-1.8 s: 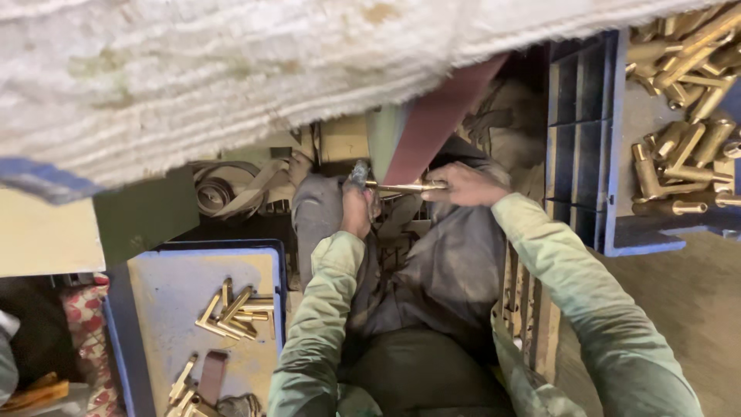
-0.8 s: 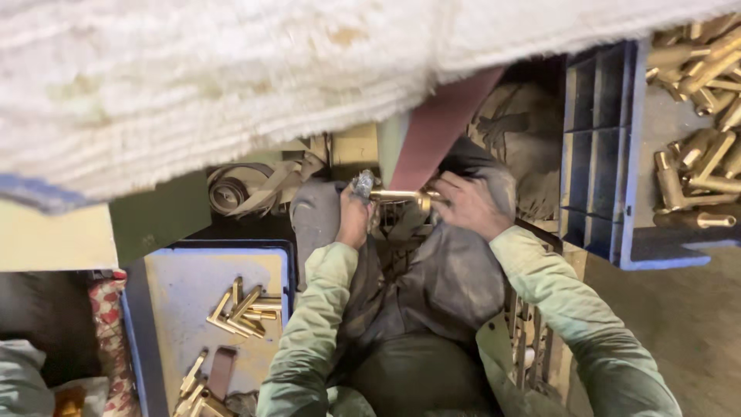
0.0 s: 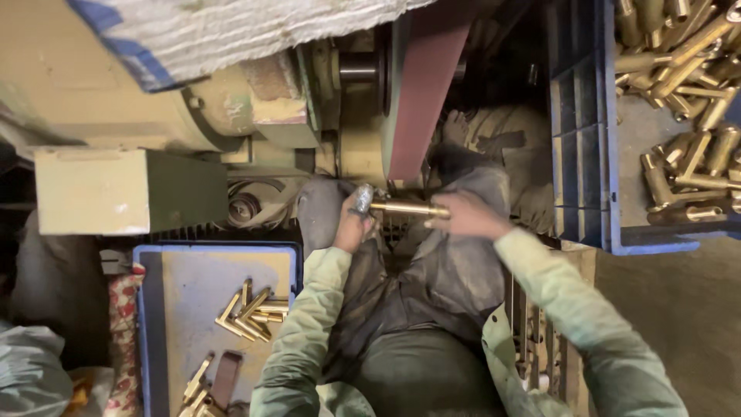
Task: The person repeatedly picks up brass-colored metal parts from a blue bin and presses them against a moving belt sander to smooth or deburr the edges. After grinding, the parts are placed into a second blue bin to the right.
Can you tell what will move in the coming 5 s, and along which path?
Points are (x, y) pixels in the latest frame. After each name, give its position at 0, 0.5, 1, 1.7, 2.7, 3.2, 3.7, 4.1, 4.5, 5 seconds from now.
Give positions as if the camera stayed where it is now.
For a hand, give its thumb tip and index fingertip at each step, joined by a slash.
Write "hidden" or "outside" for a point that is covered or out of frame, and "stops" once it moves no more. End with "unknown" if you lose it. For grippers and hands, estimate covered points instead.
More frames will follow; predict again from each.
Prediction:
brass L-shaped fitting: (403, 208) (387, 246) (247, 235) (212, 278) stops
brass L-shaped fitting: (658, 185) (658, 185) (658, 185) (646, 179) (686, 201) (386, 276) (385, 254) (371, 262) (390, 248) (402, 253)
short brass holder rod: (439, 212) (424, 256) (537, 242) hidden (737, 236) (442, 266) (443, 269) (425, 270) (420, 263) (430, 266)
small dark rag pad: hidden hidden (305, 256) hidden hidden (398, 243) (377, 236) (360, 247) (370, 241) (380, 235)
left hand: (362, 202)/(368, 192) (404, 281)/(404, 258) (330, 268)/(335, 256) (567, 390)/(569, 336) outside (379, 269)/(388, 250) (377, 252)/(378, 234) (375, 269)/(365, 244) (394, 271)/(382, 250) (379, 250)/(370, 234)
right hand: (428, 225)/(440, 216) (421, 261)/(423, 244) (535, 247)/(544, 236) (649, 201)/(660, 191) (694, 239)/(691, 215) (442, 283)/(438, 244) (444, 277)/(432, 263) (436, 262)/(418, 270) (409, 273)/(412, 257) (416, 280)/(424, 265)

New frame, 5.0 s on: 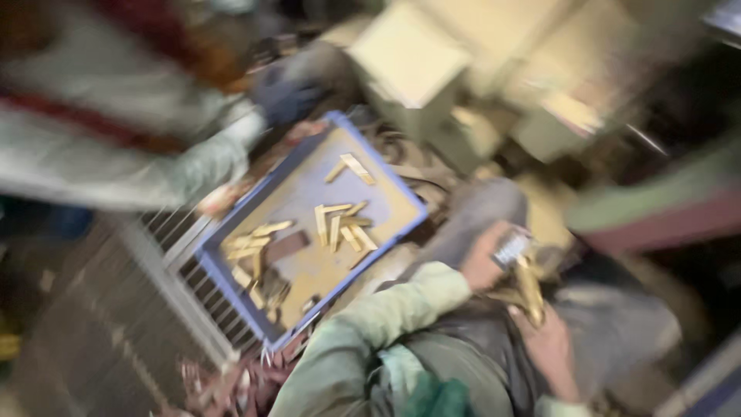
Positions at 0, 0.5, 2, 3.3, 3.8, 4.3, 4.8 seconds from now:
brass L-shaped fitting: (526, 278) (592, 272) (595, 250) (590, 250) (589, 249) (581, 251) (599, 259)
short brass holder rod: (535, 310) (629, 308) (623, 281) (613, 274) (619, 275) (615, 283) (638, 295)
small dark rag pad: (529, 249) (534, 251) (533, 232) (525, 234) (524, 232) hidden hidden
left hand: (521, 260)/(526, 240) (550, 224)/(550, 235) (549, 206)/(555, 206) (531, 214)/(545, 208) (527, 215)/(544, 202) (523, 215)/(538, 200) (555, 213)/(546, 233)
right hand: (513, 309)/(527, 304) (615, 306)/(628, 302) (612, 281)/(622, 272) (615, 267)/(610, 275) (613, 270)/(611, 264) (609, 288)/(625, 276) (627, 298)/(652, 288)

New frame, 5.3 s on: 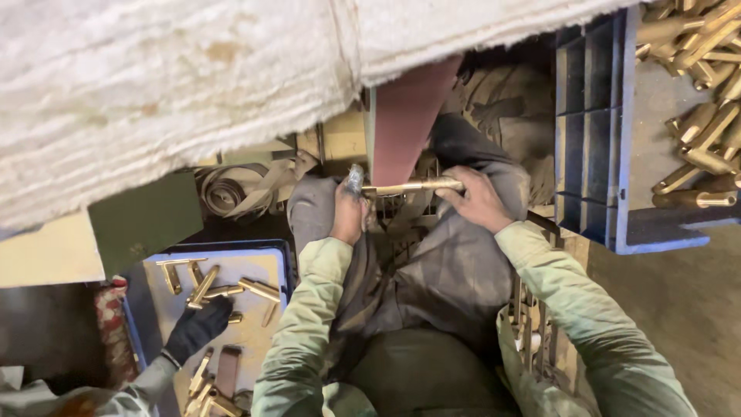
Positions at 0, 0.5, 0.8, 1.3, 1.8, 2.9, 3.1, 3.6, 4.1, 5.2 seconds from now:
brass L-shaped fitting: (396, 189) (411, 192) (409, 192) (393, 188) (403, 192) (392, 195) (399, 195) (386, 193) (391, 198) (385, 191)
short brass holder rod: (442, 183) (434, 179) (438, 184) (439, 189) (438, 183) (435, 190) (432, 185) (432, 191) (432, 192) (418, 189)
left hand: (354, 175)/(364, 187) (364, 192)/(369, 198) (355, 169)/(364, 182) (359, 190)/(360, 178) (355, 182)/(363, 177) (345, 183)/(351, 175) (351, 184)/(359, 183) (337, 191)/(339, 172) (342, 186)/(349, 177) (348, 183)/(355, 182)
right hand: (438, 192)/(444, 179) (440, 175)/(448, 191) (439, 178)/(448, 193) (443, 197)/(446, 177) (430, 185)/(434, 179) (431, 197)/(435, 180) (430, 184)/(434, 184) (428, 202)/(433, 183) (424, 199)/(427, 182) (425, 194)/(423, 180)

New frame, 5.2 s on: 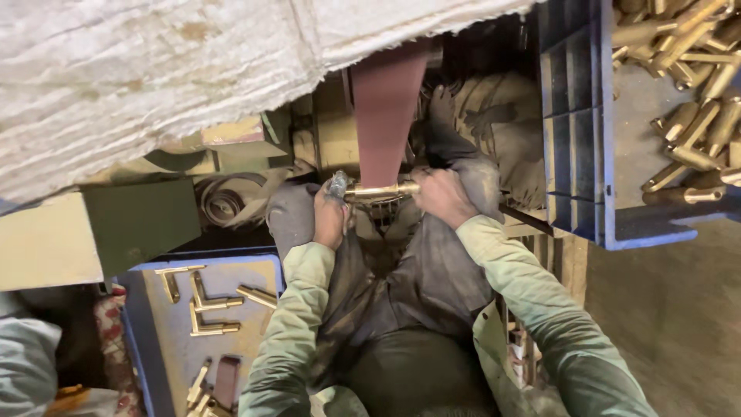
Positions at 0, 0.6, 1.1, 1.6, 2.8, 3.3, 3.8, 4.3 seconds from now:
short brass holder rod: (410, 188) (412, 183) (415, 196) (404, 185) (411, 185) (412, 184) (430, 186) (417, 191)
left hand: (340, 184)/(346, 183) (341, 187)/(347, 179) (340, 192)/(347, 183) (337, 188)/(343, 178) (340, 190)/(346, 175) (340, 185)/(346, 177) (332, 182)/(344, 181) (344, 165)/(346, 197)
right hand: (417, 192)/(414, 179) (420, 186)/(421, 174) (426, 200)/(423, 189) (417, 186)/(412, 175) (414, 191)/(402, 178) (413, 203)/(401, 183) (412, 191)/(415, 202) (431, 201)/(421, 183)

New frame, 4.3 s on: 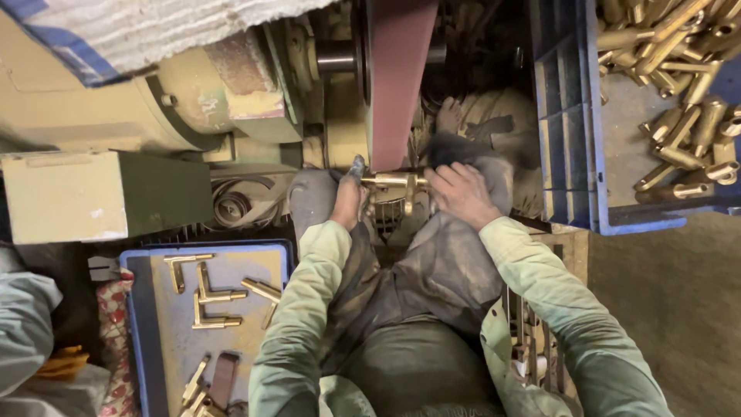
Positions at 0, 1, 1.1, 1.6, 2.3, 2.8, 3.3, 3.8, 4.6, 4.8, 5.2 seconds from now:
brass L-shaped fitting: (397, 182) (394, 186) (395, 185) (390, 181) (396, 186) (394, 186) (397, 235) (337, 233) (275, 279) (262, 288) (229, 313)
brass L-shaped fitting: hidden hidden hidden hidden hidden hidden hidden hidden (686, 147) (693, 145) (465, 239)
short brass holder rod: (425, 182) (426, 178) (427, 177) (437, 183) (420, 178) (427, 178) (430, 257) (425, 256) (459, 272) (467, 276) (488, 286)
small dark rag pad: hidden hidden hidden hidden hidden hidden hidden (383, 243) (244, 258) (261, 227) (415, 236)
left hand: (355, 162)/(356, 193) (353, 164)/(361, 183) (354, 164)/(361, 183) (346, 162)/(357, 185) (357, 173)/(366, 174) (359, 167)/(364, 179) (386, 266)/(391, 238) (367, 275)/(368, 256) (234, 249)/(241, 245) (253, 225)/(263, 217) (406, 252)/(416, 231)
right hand: (437, 192)/(428, 173) (417, 187)/(417, 174) (415, 187)/(418, 172) (416, 173)/(423, 195) (424, 186)/(426, 176) (413, 182)/(419, 180) (414, 275)/(408, 263) (419, 263)/(426, 246) (640, 153)/(676, 144) (653, 160)/(672, 150) (491, 284)/(472, 255)

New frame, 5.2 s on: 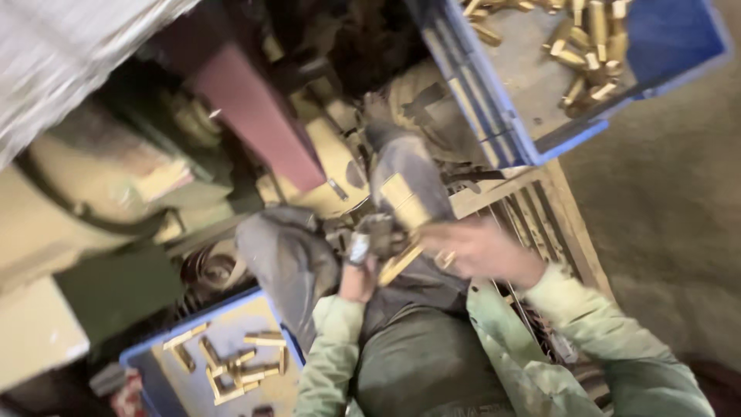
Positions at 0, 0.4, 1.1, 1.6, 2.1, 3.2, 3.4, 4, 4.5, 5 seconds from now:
brass L-shaped fitting: (408, 222) (330, 267) (329, 266) (331, 268) (338, 272) (348, 196) (349, 192) (334, 199) (320, 203) (322, 202)
short brass holder rod: (445, 257) (359, 270) (357, 263) (380, 263) (379, 280) (385, 175) (381, 172) (368, 175) (362, 182) (359, 183)
small dark rag pad: (377, 235) (327, 246) (322, 241) (319, 244) (336, 253) (326, 227) (328, 223) (310, 225) (299, 233) (304, 230)
left hand: (376, 253)/(376, 230) (308, 267)/(335, 255) (320, 261)/(330, 249) (330, 265)/(324, 239) (354, 269)/(348, 248) (311, 209)/(316, 200) (317, 216)/(307, 199) (292, 205)/(299, 202) (283, 211)/(296, 208) (286, 209)/(294, 209)
right hand: (448, 254)/(418, 235) (380, 275)/(363, 262) (372, 270)/(353, 259) (382, 254)/(385, 277) (373, 298)/(371, 280) (378, 178)/(382, 177) (374, 173)/(379, 177) (359, 178)/(362, 177) (364, 194)/(355, 177) (357, 192)/(355, 175)

